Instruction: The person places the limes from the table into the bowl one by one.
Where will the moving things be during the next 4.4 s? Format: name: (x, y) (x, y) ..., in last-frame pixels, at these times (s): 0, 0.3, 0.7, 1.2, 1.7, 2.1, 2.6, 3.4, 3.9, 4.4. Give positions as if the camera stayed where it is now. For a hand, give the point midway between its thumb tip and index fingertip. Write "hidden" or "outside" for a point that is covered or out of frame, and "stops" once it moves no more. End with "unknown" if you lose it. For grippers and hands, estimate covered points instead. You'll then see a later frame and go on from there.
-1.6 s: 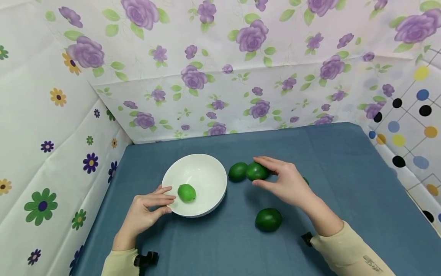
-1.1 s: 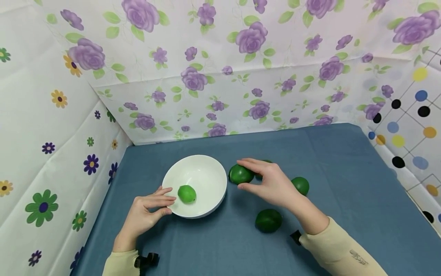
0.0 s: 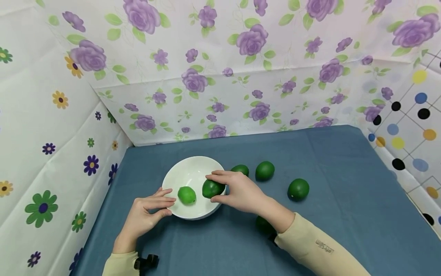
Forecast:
dark green lime: (214, 188) (210, 186) (206, 187) (202, 187) (200, 185) (197, 183) (194, 181) stops
right hand: (206, 187) (202, 186) (199, 187) (195, 187) (194, 186) (193, 183) (188, 180) (190, 178) stops

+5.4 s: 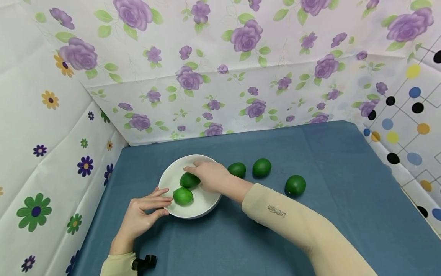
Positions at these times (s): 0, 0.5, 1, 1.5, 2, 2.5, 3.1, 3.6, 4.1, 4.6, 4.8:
right hand: (191, 176) (193, 175) (198, 174) (204, 174) (212, 178) (226, 183) (238, 186) (244, 191) (249, 195) (253, 201) (252, 203)

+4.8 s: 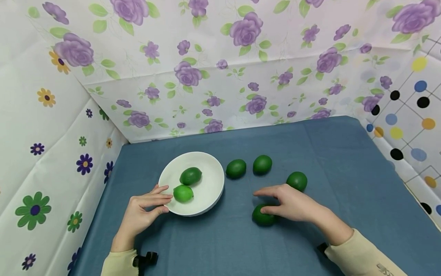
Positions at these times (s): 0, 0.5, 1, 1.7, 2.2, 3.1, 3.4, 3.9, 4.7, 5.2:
right hand: (253, 201) (254, 205) (254, 210) (256, 212) (256, 213) (257, 212) (257, 212) (255, 212) stops

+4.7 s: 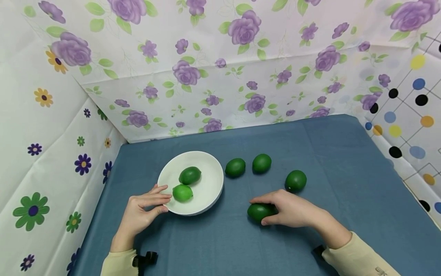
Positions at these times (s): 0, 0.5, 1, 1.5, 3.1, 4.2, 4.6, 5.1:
dark green lime: (261, 212) (262, 212) (260, 211) (260, 211) (257, 208) (253, 205) (249, 204) (248, 202)
right hand: (251, 211) (252, 211) (251, 210) (250, 210) (246, 207) (243, 205) (240, 203) (238, 202)

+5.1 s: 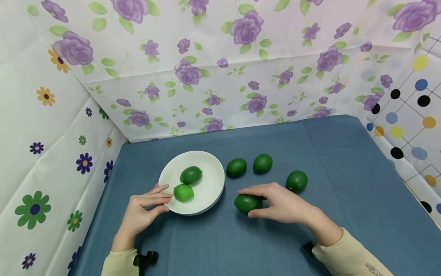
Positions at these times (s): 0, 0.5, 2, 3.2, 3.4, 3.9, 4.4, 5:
dark green lime: (249, 202) (235, 197) (201, 195) stops
right hand: (239, 202) (225, 197) (194, 196) (191, 196) (191, 195) (192, 194) (193, 190) (196, 184)

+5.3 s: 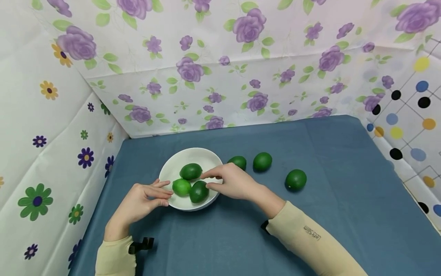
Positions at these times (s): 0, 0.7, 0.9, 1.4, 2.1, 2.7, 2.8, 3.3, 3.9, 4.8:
right hand: (202, 181) (223, 181) (229, 181) (246, 179) (263, 175) (278, 172) (280, 171) (289, 173) (289, 176) (287, 176)

